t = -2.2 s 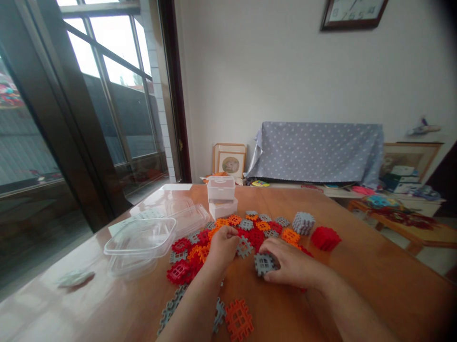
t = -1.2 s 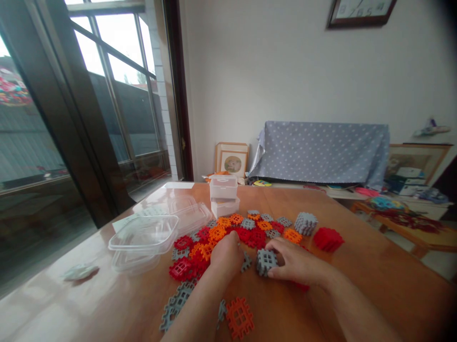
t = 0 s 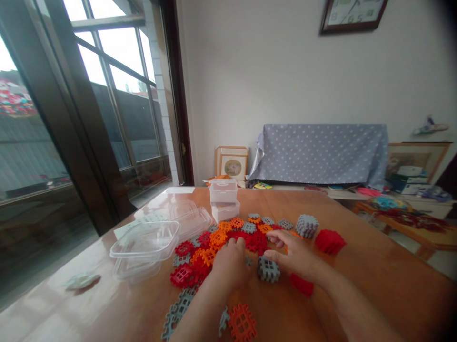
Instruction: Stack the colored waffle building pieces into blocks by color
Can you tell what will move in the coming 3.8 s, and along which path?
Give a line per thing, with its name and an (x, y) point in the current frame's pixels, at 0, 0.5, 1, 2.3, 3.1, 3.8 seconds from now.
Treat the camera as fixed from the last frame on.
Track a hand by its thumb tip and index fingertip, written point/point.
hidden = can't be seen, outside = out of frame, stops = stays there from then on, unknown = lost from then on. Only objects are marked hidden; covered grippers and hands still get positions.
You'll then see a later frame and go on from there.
gray waffle piece: (248, 261) (259, 242) (263, 246) (269, 262) stops
gray waffle piece: (232, 247) (232, 247) (232, 247) (232, 247) (235, 245) (255, 235)
left hand: (248, 267)/(246, 253) (265, 252)/(257, 229) (263, 243)/(255, 246) (231, 237)/(231, 233) (231, 254)/(233, 241) (259, 239)/(248, 237)
right hand: (267, 254)/(266, 236) (265, 243)/(261, 236) (269, 261)/(264, 237) (273, 263)/(269, 244) (274, 248)/(270, 237) (268, 244)/(264, 242)

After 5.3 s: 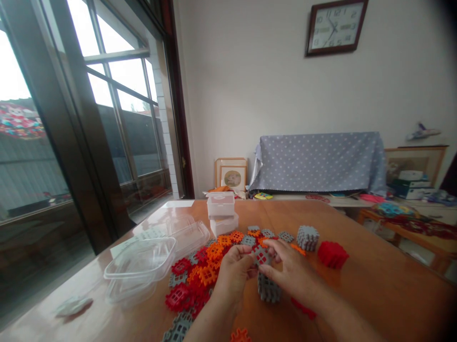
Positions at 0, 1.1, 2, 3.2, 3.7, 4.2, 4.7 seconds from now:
gray waffle piece: (262, 256) (268, 278) stops
gray waffle piece: outside outside outside outside outside (222, 301) (225, 271)
gray waffle piece: (218, 306) (218, 306) (218, 306) (218, 306) (218, 306) (224, 269) hidden
left hand: (256, 254)/(249, 252) (237, 244)/(235, 249) (252, 293)/(252, 295) (220, 257)/(217, 262) (216, 243)/(215, 247) (211, 240)/(210, 244) (210, 238)/(210, 245)
right hand: (264, 268)/(262, 248) (278, 293)/(265, 270) (296, 300)/(296, 300) (285, 271)/(289, 278) outside/(213, 301) (213, 312)/(210, 288) (225, 258)/(221, 257)

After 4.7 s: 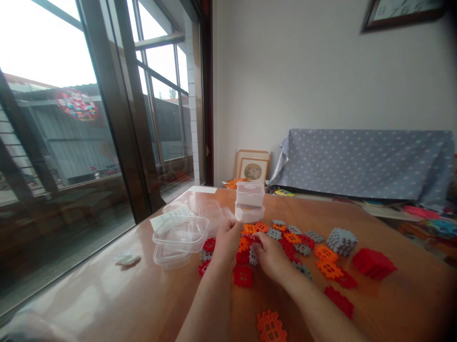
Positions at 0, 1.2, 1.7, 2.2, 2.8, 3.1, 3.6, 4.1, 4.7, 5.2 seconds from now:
gray waffle piece: (253, 255) (289, 242) (301, 248) (307, 262) (303, 269) (303, 269) (303, 269) hidden hidden hidden
gray waffle piece: hidden hidden hidden hidden (266, 251) (264, 250) (275, 245) (286, 239) (298, 248) (303, 259)
left hand: (243, 222)/(242, 228) (294, 244)/(281, 234) (300, 249)/(293, 254) (295, 243)/(288, 249) (269, 234)/(263, 237) (263, 254)/(265, 247) (265, 241)/(266, 246) (296, 245)/(288, 242) (298, 245)/(296, 254) (298, 241)/(297, 253)
right hand: (255, 243)/(250, 242) (303, 251)/(297, 242) (313, 261)/(308, 234) (319, 276)/(307, 253) (317, 282)/(304, 255) (317, 268)/(307, 250) (318, 257)/(309, 244) (306, 258)/(302, 240) (305, 261)/(305, 238) (315, 272)/(306, 248)

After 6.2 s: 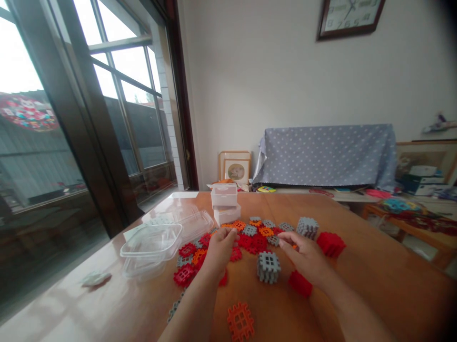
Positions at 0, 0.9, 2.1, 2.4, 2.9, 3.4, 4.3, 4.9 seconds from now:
gray waffle piece: hidden hidden (212, 290) (221, 269) (221, 269) (222, 269) (245, 243) (266, 251)
orange waffle piece: (241, 321) (241, 321) (241, 321) (241, 321) (242, 318) (232, 286) stops
left hand: (239, 230)/(239, 237) (236, 262)/(224, 247) (225, 300)/(208, 260) (232, 271)/(217, 246) outside/(247, 272) (220, 268)/(218, 257) (240, 237)/(239, 243) (258, 245)/(257, 251)
right hand: (282, 243)/(277, 238) (281, 244)/(276, 242) (276, 248)/(272, 246) (277, 247)/(272, 246) (279, 246)/(274, 244) (278, 246)/(273, 245) (272, 252)/(268, 235) (272, 263)/(267, 242)

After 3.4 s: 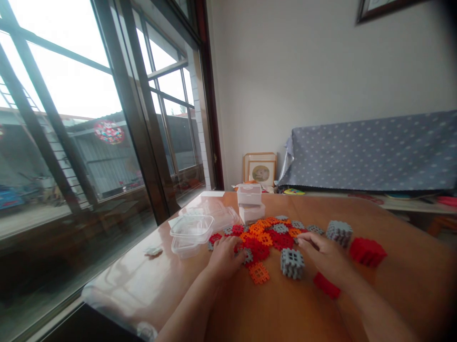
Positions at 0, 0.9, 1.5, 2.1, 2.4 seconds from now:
gray waffle piece: (246, 256) (268, 234) (288, 244) (292, 254) (292, 253)
left hand: (245, 254)/(243, 245) (263, 228)/(262, 234) (280, 238)/(280, 244) (266, 235)/(274, 239) (268, 234)/(279, 238)
right hand: (301, 241)/(296, 241) (294, 245)/(290, 230) (294, 256)/(289, 237) (299, 263)/(293, 242) (312, 228)/(305, 227)

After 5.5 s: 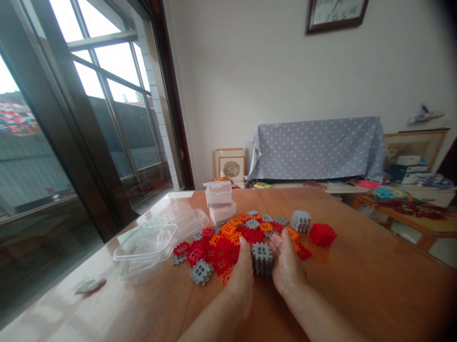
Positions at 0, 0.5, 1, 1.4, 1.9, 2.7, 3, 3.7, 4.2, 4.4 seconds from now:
gray waffle piece: (201, 273) (201, 273) (201, 273) (201, 277) (201, 282) (215, 255) (225, 245) (245, 239) (253, 241) (267, 239)
right hand: (286, 232)/(271, 234) (280, 231)/(267, 231) (284, 229)/(274, 225) (254, 254)/(249, 242) (199, 296)/(199, 277) (210, 261)/(211, 257) (232, 242)/(226, 245) unknown

